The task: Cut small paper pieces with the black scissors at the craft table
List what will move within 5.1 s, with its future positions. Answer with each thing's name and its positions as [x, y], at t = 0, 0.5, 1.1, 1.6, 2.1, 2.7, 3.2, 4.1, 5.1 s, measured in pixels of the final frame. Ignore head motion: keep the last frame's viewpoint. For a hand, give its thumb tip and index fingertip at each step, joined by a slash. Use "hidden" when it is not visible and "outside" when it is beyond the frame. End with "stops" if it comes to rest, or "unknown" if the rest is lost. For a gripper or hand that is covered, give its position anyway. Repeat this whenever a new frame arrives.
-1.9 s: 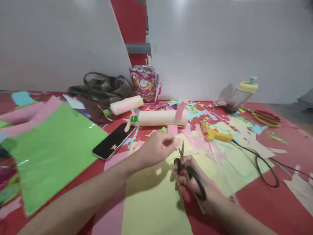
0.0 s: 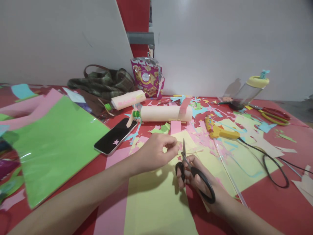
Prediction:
black-handled scissors: [189, 168] [189, 167] [188, 168] [188, 168] [189, 168] [191, 166] [190, 167] [189, 169] [204, 156]
small pink and yellow paper piece: [179, 145] [180, 145] [180, 145] [180, 145] [181, 146] [182, 147] [183, 148] [180, 151] [188, 161]
left hand: [179, 146]/[173, 157] [179, 145]/[174, 156] [179, 145]/[175, 156] [180, 146]/[174, 157] [182, 145]/[172, 158] [183, 148]/[175, 160] [183, 146]/[178, 159] [184, 150]/[178, 164] [189, 161]/[180, 173]
right hand: [196, 176]/[189, 171] [197, 176]/[189, 170] [194, 176]/[189, 170] [194, 176]/[189, 170] [195, 176]/[191, 171] [197, 174]/[188, 171] [195, 172]/[186, 169] [195, 175]/[186, 175] [191, 162]/[200, 157]

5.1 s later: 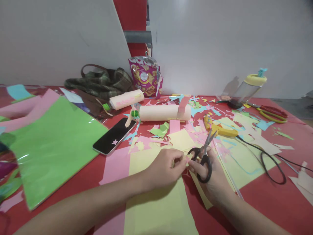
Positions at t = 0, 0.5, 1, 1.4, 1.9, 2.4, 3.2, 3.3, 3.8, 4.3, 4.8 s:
black-handled scissors: [203, 154] [199, 158] [188, 164] [186, 166] [186, 167] [188, 165] [187, 165] [188, 165] [186, 166] stops
small pink and yellow paper piece: [187, 159] [185, 166] [170, 132] [175, 145] [178, 150] [180, 150] [182, 151] stops
left hand: [187, 159]/[179, 172] [183, 166]/[181, 177] [170, 133]/[163, 145] [176, 144]/[169, 154] [180, 148]/[173, 159] [180, 147]/[173, 159] [183, 148]/[176, 161] [183, 148]/[176, 162] [185, 149]/[180, 164] stops
right hand: [190, 160]/[199, 155] [186, 165]/[196, 159] [191, 169]/[186, 166] [190, 176]/[186, 168] [189, 175]/[184, 169] [192, 171]/[185, 169] [190, 170]/[185, 168] [189, 170]/[184, 167] [187, 170]/[184, 170] [186, 169]/[185, 171] [184, 170]/[187, 172]

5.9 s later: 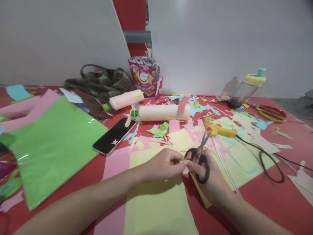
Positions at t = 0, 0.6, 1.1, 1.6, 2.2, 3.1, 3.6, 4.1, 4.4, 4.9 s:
black-handled scissors: [201, 154] [198, 157] [201, 156] [194, 158] [185, 165] stops
small pink and yellow paper piece: [185, 166] [183, 166] [187, 162] [181, 153] [176, 144] [177, 145] [177, 145] [177, 145] [177, 145] [175, 148]
left hand: [187, 164]/[183, 176] [184, 163]/[181, 172] [187, 161]/[181, 171] [183, 152]/[174, 161] [177, 142]/[168, 152] [177, 145]/[173, 156] [177, 145]/[173, 155] [177, 145]/[173, 155] [177, 145]/[172, 155] [176, 147]/[166, 155]
right hand: [188, 162]/[197, 157] [185, 166]/[194, 158] [187, 163]/[196, 156] [185, 165]/[193, 159] [193, 179]/[186, 167] [190, 179]/[184, 170] [192, 177]/[184, 170] [192, 174]/[185, 171] stops

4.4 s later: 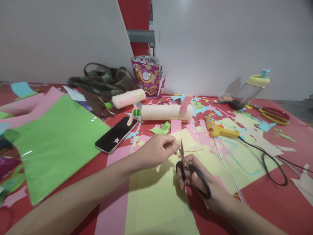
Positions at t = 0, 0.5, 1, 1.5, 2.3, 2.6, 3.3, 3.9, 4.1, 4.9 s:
black-handled scissors: [187, 166] [185, 166] [185, 166] [186, 165] [188, 165] [187, 166] [187, 167] [186, 167] [186, 167] [196, 157]
small pink and yellow paper piece: [179, 145] [177, 147] [176, 148] [178, 148] [181, 150] [181, 151] [181, 152] [182, 153] [182, 153] [184, 156]
left hand: [180, 145]/[174, 154] [178, 147]/[168, 154] [179, 147]/[169, 155] [180, 146]/[175, 157] [183, 147]/[178, 158] [184, 148]/[179, 161] [186, 149]/[181, 164] [185, 150]/[183, 164] [185, 151]/[182, 164] [187, 151]/[185, 167]
right hand: [194, 174]/[187, 171] [192, 175]/[188, 173] [190, 174]/[187, 172] [191, 174]/[189, 171] [190, 171]/[188, 170] [192, 171]/[186, 173] [190, 172]/[186, 173] [187, 171]/[186, 173] [187, 172]/[186, 174] [194, 159]/[194, 160]

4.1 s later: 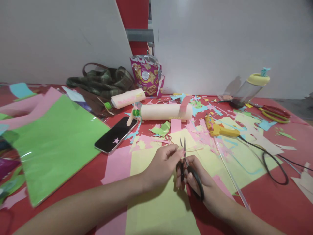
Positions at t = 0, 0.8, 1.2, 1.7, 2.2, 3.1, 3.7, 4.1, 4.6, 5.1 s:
black-handled scissors: [186, 167] [196, 156] [203, 153] [200, 157] [196, 159] [200, 158] [190, 163] [188, 168] stops
small pink and yellow paper piece: [182, 153] [184, 156] [189, 164] [187, 164] [186, 168] [188, 164] [175, 141] [176, 142] [178, 147] [178, 148]
left hand: [185, 151]/[182, 164] [187, 151]/[185, 167] [192, 164]/[187, 179] [187, 163]/[184, 174] [186, 165]/[183, 176] [187, 163]/[182, 174] [177, 141]/[171, 150] [177, 141]/[170, 150] [180, 145]/[173, 154] [180, 146]/[173, 155]
right hand: [187, 172]/[186, 174] [194, 159]/[194, 160] [190, 163]/[200, 157] [188, 165]/[199, 159] [186, 167]/[196, 161] [188, 164]/[199, 160] [184, 172]/[192, 165] [194, 183]/[189, 170] [190, 181]/[187, 171] [189, 181]/[187, 171]

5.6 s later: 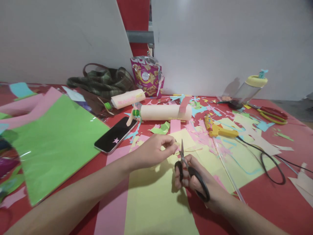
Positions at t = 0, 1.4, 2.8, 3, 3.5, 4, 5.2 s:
left hand: [178, 146]/[173, 155] [177, 146]/[169, 154] [178, 149]/[165, 155] [178, 149]/[166, 156] [179, 148]/[171, 157] [181, 148]/[179, 160] [182, 149]/[180, 160]

